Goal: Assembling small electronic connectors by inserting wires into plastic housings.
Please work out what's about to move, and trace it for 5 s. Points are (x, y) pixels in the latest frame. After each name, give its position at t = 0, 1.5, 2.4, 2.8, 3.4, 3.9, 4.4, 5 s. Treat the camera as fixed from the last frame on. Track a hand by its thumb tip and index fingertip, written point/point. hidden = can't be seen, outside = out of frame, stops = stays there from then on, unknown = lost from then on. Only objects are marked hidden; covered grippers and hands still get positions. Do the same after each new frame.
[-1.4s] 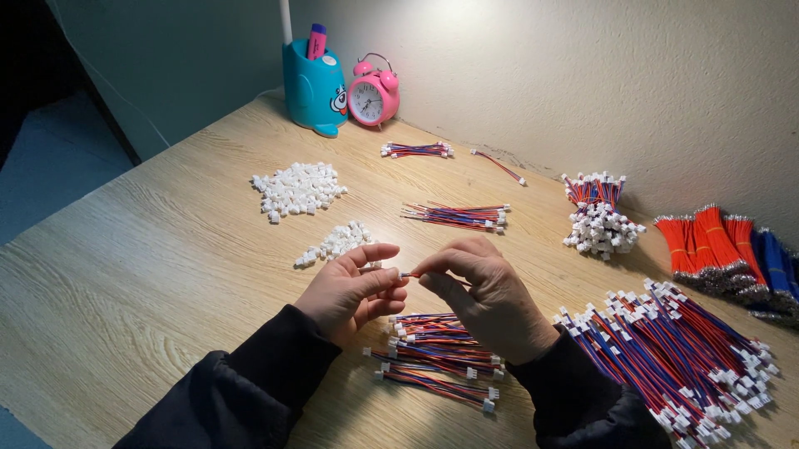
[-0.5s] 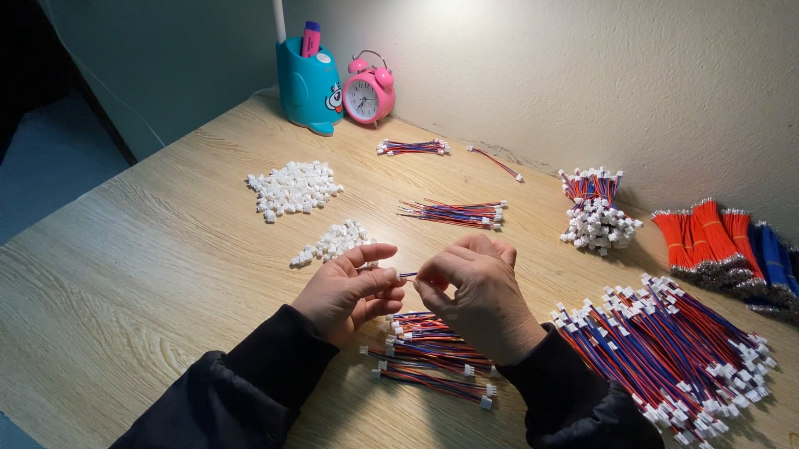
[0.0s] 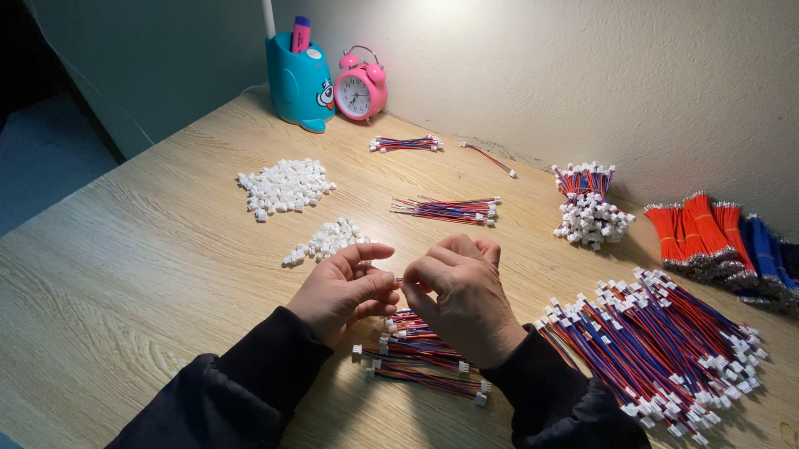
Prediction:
red and blue wire set with white connector: hidden (473, 230) (423, 273) (412, 269) (410, 266) (407, 273) (406, 261) (405, 270)
left hand: (396, 275)/(391, 256) (394, 274)/(402, 256) (402, 276)/(401, 286) (389, 264)/(390, 275) (391, 265)/(396, 265) (394, 264)/(395, 267) (393, 258)/(396, 262) (397, 265)/(403, 265)
right hand: (403, 285)/(410, 291) (494, 233)/(492, 212) (440, 263)/(434, 238) (425, 260)/(426, 256) (427, 267)/(421, 275) (420, 280)/(413, 282) (415, 263)/(417, 274) (411, 269)/(414, 282)

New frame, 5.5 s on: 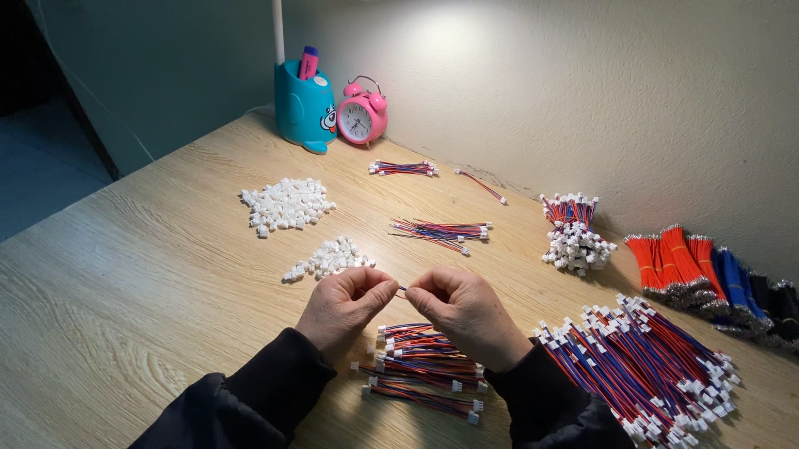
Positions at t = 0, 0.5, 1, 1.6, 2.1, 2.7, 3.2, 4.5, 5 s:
small white plastic connector housing: hidden hidden hidden hidden hidden (386, 283) (392, 289) (398, 296) (399, 296)
left hand: (398, 285)/(397, 288) (389, 274)/(393, 278) (368, 290)/(371, 277) (371, 286)/(367, 285) (381, 295)/(372, 294) (383, 275)/(393, 272) (385, 286)/(392, 283) (394, 291)/(400, 288) (397, 292)/(401, 291)

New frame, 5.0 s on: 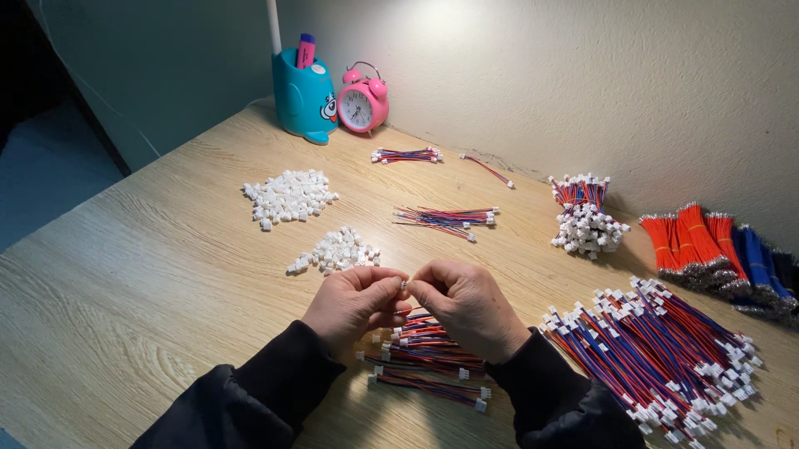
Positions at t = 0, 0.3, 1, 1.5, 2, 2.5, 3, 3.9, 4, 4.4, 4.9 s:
red and blue wire set with white connector: (407, 288) (401, 282) (407, 281) (404, 282) (423, 285) (440, 313) hidden hidden hidden hidden hidden
red and blue wire set with white connector: hidden hidden hidden hidden hidden (447, 228) (418, 250) (425, 266) (426, 270) (406, 279) (404, 277)
left hand: (401, 282)/(405, 281) (392, 276)/(397, 273) (391, 277)/(391, 264) (392, 277)/(391, 265) (389, 279)/(394, 270) (420, 320)/(419, 308) (395, 275)/(400, 257) (383, 272)/(386, 274) (385, 275)/(388, 279) (400, 276)/(399, 274) (393, 276)/(395, 281)
right hand: (414, 282)/(410, 288) (402, 288)/(400, 289) (415, 286)/(418, 292) (410, 286)/(413, 291) (444, 259)/(435, 257) (464, 238)/(467, 242) (453, 255)/(455, 260) (467, 262)/(462, 255) (462, 255)/(458, 244) (418, 279)/(409, 287) (416, 279)/(414, 283)

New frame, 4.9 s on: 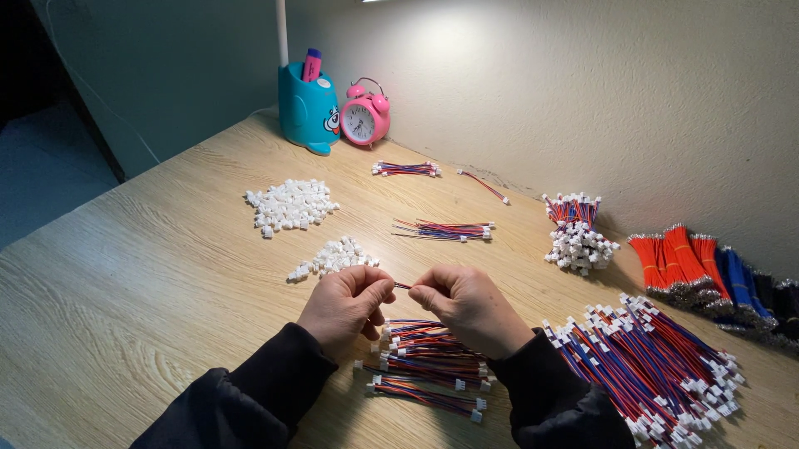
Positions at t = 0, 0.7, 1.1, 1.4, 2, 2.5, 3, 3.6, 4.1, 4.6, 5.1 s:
left hand: (392, 284)/(394, 289) (390, 279)/(393, 286) (390, 275)/(390, 279) (389, 277)/(391, 279) (379, 276)/(376, 275) (380, 278)/(371, 277) (388, 276)/(394, 271) (388, 280)/(396, 279) (394, 284)/(396, 280) (398, 288)/(401, 285) (388, 277)/(392, 274)
right hand: (415, 287)/(413, 292) (409, 288)/(409, 289) (407, 279)/(404, 275) (407, 286)/(405, 290) (421, 283)/(419, 287) (416, 286)/(414, 290) (412, 292)/(411, 295) (415, 296)/(412, 298) (412, 295)/(412, 298) (409, 294)/(409, 297) (404, 292)/(402, 291)

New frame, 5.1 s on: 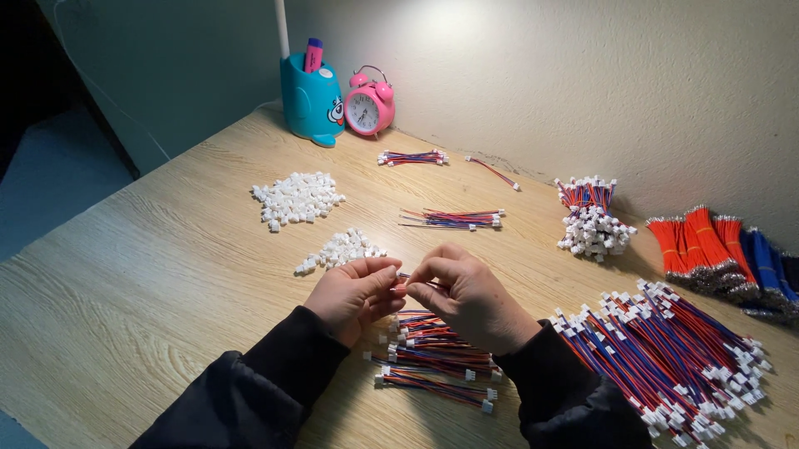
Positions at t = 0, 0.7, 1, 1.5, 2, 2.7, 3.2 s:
red and blue wire set with white connector: (411, 281) (407, 275) (406, 275) (421, 276) (446, 313) hidden hidden
red and blue wire set with white connector: hidden hidden hidden hidden (449, 225) (441, 214) (435, 245)
left hand: (394, 269)/(399, 266) (394, 270)/(396, 256) (394, 269)/(395, 256) (399, 271)/(402, 259) (421, 303)/(420, 302) (407, 287)/(415, 268) (393, 268)/(391, 235)
right hand: (409, 283)/(407, 283) (417, 280)/(420, 284) (414, 280)/(419, 285) (429, 261)/(426, 253) (482, 230)/(473, 228) (468, 230)/(466, 233) (464, 248)/(462, 238)

